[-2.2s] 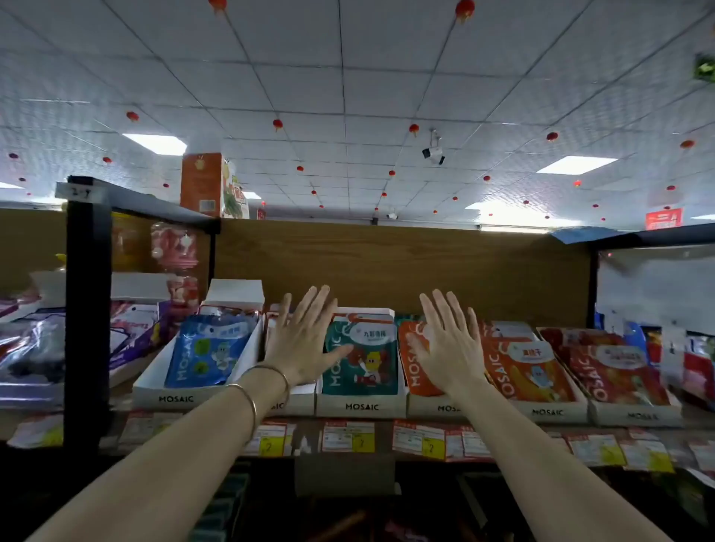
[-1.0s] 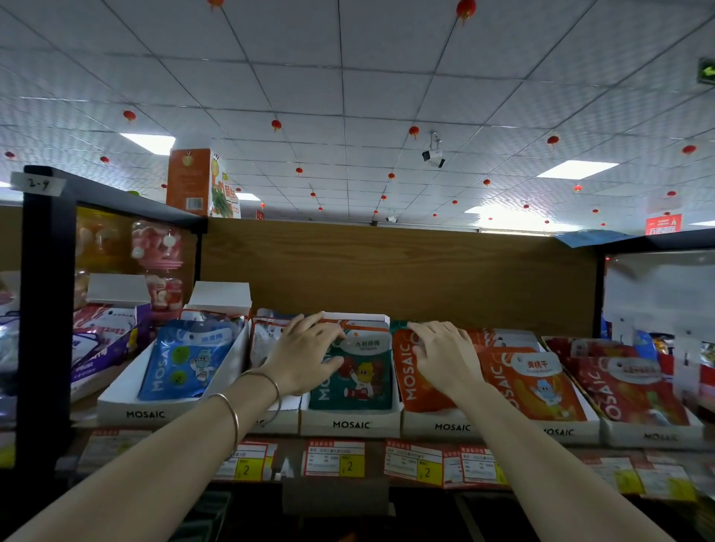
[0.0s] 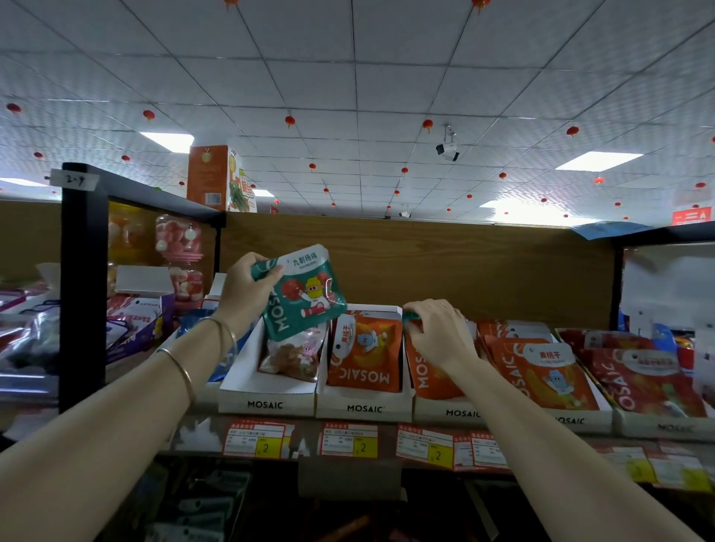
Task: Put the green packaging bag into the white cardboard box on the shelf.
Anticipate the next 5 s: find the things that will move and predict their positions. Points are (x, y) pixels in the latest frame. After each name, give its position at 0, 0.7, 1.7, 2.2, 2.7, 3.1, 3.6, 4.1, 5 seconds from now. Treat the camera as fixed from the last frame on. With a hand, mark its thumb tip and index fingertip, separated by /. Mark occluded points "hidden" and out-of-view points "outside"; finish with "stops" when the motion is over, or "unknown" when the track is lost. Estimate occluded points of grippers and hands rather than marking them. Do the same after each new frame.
green snack bag: (299, 292) (284, 309) (276, 307) (284, 310) (324, 304) (332, 315) (308, 310) (265, 307) (285, 313)
orange snack bag: (365, 352) (363, 351) (353, 345) (358, 355) stops
orange snack bag: (438, 367) (438, 367) (438, 367) (438, 367) (441, 360) (444, 361) (446, 319) (365, 329) (364, 370)
left hand: (281, 264)/(273, 271) (266, 280)/(260, 286) (256, 280)/(252, 284) (267, 281)/(264, 285) (307, 276)/(299, 283) (316, 285)/(310, 292) (291, 281)/(284, 287) (245, 276)/(239, 283) (268, 284)/(263, 293)
right hand: (409, 320)/(404, 302) (359, 350)/(358, 311) (374, 321)/(364, 318) (372, 322)/(374, 301) (427, 327)/(424, 316) (426, 340)/(431, 322) (436, 289)/(434, 280) (355, 295)/(349, 284) (395, 310)/(393, 297)

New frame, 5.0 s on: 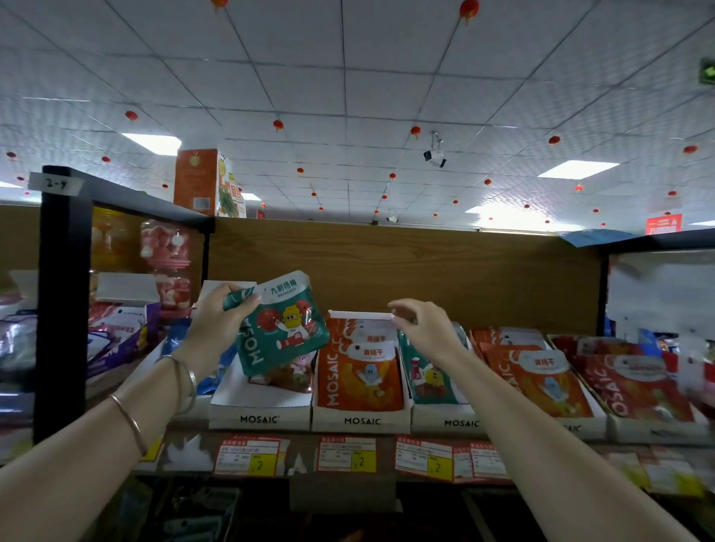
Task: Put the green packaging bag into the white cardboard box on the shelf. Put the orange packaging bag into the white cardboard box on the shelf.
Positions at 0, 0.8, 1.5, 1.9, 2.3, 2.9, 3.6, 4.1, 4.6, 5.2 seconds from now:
green snack bag: (279, 323) (315, 329) (320, 326) (338, 327) (365, 326) (448, 339) (440, 370) (456, 384) stops
green snack bag: (433, 371) (433, 371) (441, 335) (452, 342) (447, 362) (453, 387) hidden hidden hidden hidden
left hand: (262, 293)/(256, 302) (300, 300)/(292, 307) (304, 297)/(297, 305) (318, 295)/(313, 305) (346, 296)/(338, 303) (434, 306)/(426, 311) (435, 337)/(419, 327) (478, 349)/(482, 335) (491, 365)/(506, 375) (483, 343)/(496, 343)
right hand: (391, 318)/(388, 305) (420, 364)/(455, 329) (442, 319)/(447, 298) (438, 318)/(433, 299) (424, 345)/(420, 323) (502, 321)/(491, 321) (518, 356)/(510, 347) (522, 365)/(511, 352) (537, 372)/(538, 370) (537, 364)/(531, 360)

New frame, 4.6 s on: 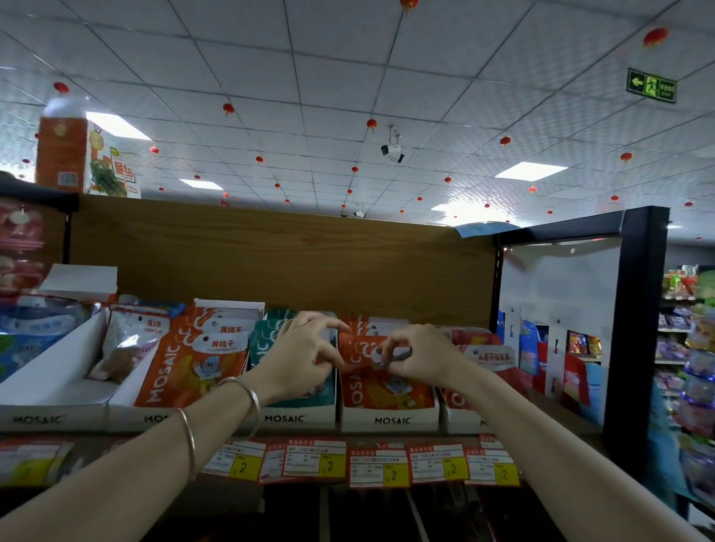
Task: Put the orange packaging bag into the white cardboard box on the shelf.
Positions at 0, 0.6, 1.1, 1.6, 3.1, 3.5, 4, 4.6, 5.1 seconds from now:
bunch of orange snack bags: (388, 374) (386, 372) (390, 369) (433, 293) (455, 302) (425, 303) (392, 351) (392, 372) (393, 380)
orange snack bag: hidden hidden hidden (379, 372) (397, 364) (400, 382) (400, 382) hidden hidden
left hand: (335, 357)/(350, 367) (330, 333)/(345, 333) (327, 327)/(344, 325) (336, 325)/(347, 323) (374, 330)/(365, 322) (349, 297)/(358, 306) (372, 330)/(369, 300) (375, 352)/(371, 326) (405, 345)/(404, 322)
right hand: (383, 363)/(381, 361) (385, 355)/(378, 351) (389, 342)/(389, 342) (448, 262)/(447, 246) (467, 272)/(463, 261) (434, 271)/(428, 261) (395, 317)/(388, 302) (399, 341)/(372, 328) (469, 327)/(456, 313)

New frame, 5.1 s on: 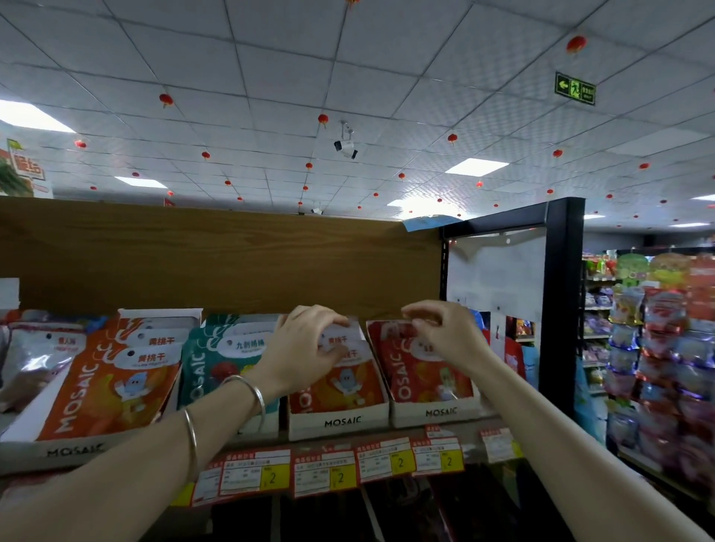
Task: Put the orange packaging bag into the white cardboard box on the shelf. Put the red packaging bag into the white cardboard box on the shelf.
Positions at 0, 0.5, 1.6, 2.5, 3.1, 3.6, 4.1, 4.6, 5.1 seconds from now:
red snack bag: (428, 369) (430, 368) (432, 355) (496, 360) (491, 362) (428, 348) (425, 349) (430, 351) (426, 367)
red snack bag: hidden hidden (387, 346) (417, 352) (438, 377) (438, 377) (438, 377) (438, 377) hidden
left hand: (350, 342)/(349, 319) (368, 342)/(390, 326) (387, 317)/(383, 322) (422, 305)/(439, 295) (418, 302)/(424, 304) (401, 330)/(397, 318) (405, 335)/(399, 321) (410, 350)/(406, 322) (406, 377)/(400, 330)
right hand: (413, 319)/(400, 306) (431, 352)/(418, 350) (426, 321)/(421, 325) (481, 319)/(479, 326) (476, 320)/(471, 325) (411, 307)/(405, 312) (415, 311)/(407, 317) (415, 315)/(404, 320) (411, 341)/(399, 330)

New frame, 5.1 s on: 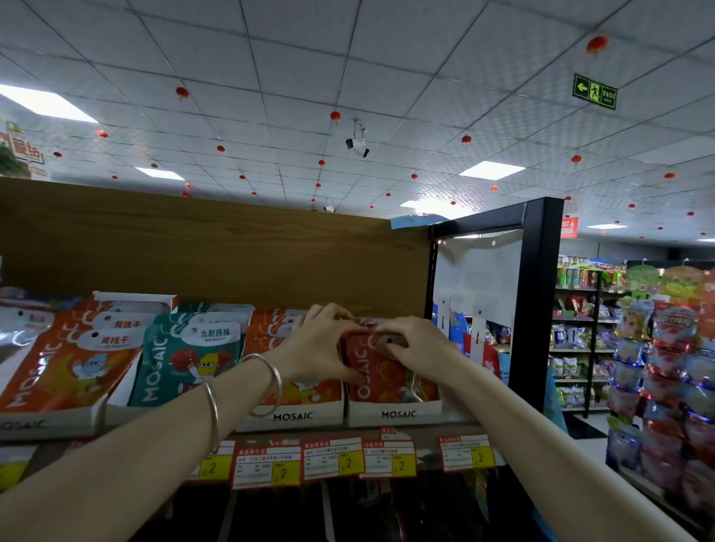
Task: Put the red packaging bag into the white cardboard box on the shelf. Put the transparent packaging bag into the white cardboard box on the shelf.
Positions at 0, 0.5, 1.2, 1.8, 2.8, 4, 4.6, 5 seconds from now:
transparent snack bag: (20, 333) (20, 333) (20, 333) (20, 333) outside (90, 268) (87, 274) (83, 276)
left hand: (366, 376)/(368, 328) (297, 334)/(286, 286) (43, 309)/(51, 260) outside outside (1, 288)/(3, 268) (34, 289)/(59, 295) (54, 301)/(63, 290)
right hand: (377, 340)/(368, 328) (328, 327)/(340, 288) (112, 305)/(141, 273) outside/(38, 280) (11, 258)/(18, 255) (95, 241)/(106, 232) (93, 247)/(98, 241) (87, 248)/(94, 242)

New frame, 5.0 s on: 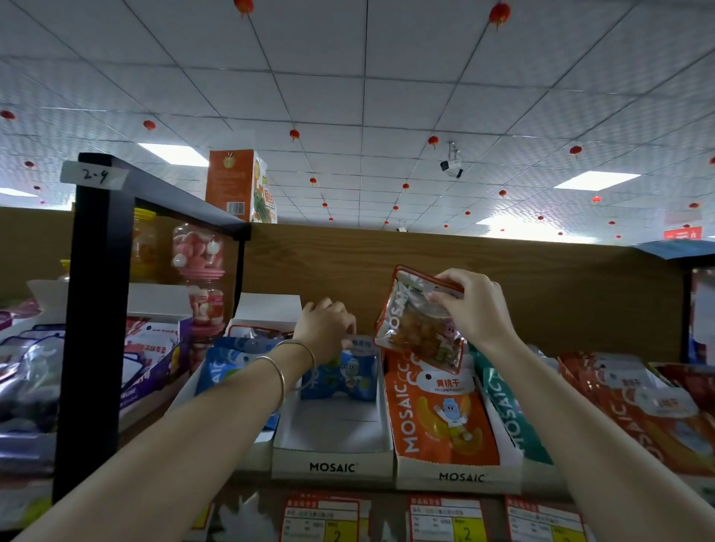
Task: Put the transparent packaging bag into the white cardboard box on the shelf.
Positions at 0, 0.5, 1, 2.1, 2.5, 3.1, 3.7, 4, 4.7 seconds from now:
transparent snack bag: (422, 318) (423, 319) (411, 318) (436, 329) (455, 335) (451, 335) (446, 339) (446, 339) (404, 326)
blue snack bag: (341, 370) (336, 383) stops
blue snack bag: (232, 371) (232, 371) (232, 371) (242, 367) (349, 325) (339, 353) (337, 391) (338, 390) (336, 400)
left hand: (354, 338)/(354, 327) (352, 331)/(354, 315) (263, 354)/(273, 326) (254, 321)/(255, 330) (355, 283)/(342, 301) (351, 312)/(340, 321) (359, 362)/(354, 341) (359, 366)/(353, 338) (245, 339)/(246, 312)
right hand: (428, 291)/(428, 285) (427, 291)/(427, 285) (416, 289)/(416, 280) (440, 300)/(441, 291) (460, 304)/(460, 297) (455, 305)/(454, 297) (450, 308)/(448, 302) (449, 308)/(448, 300) (408, 298)/(407, 287)

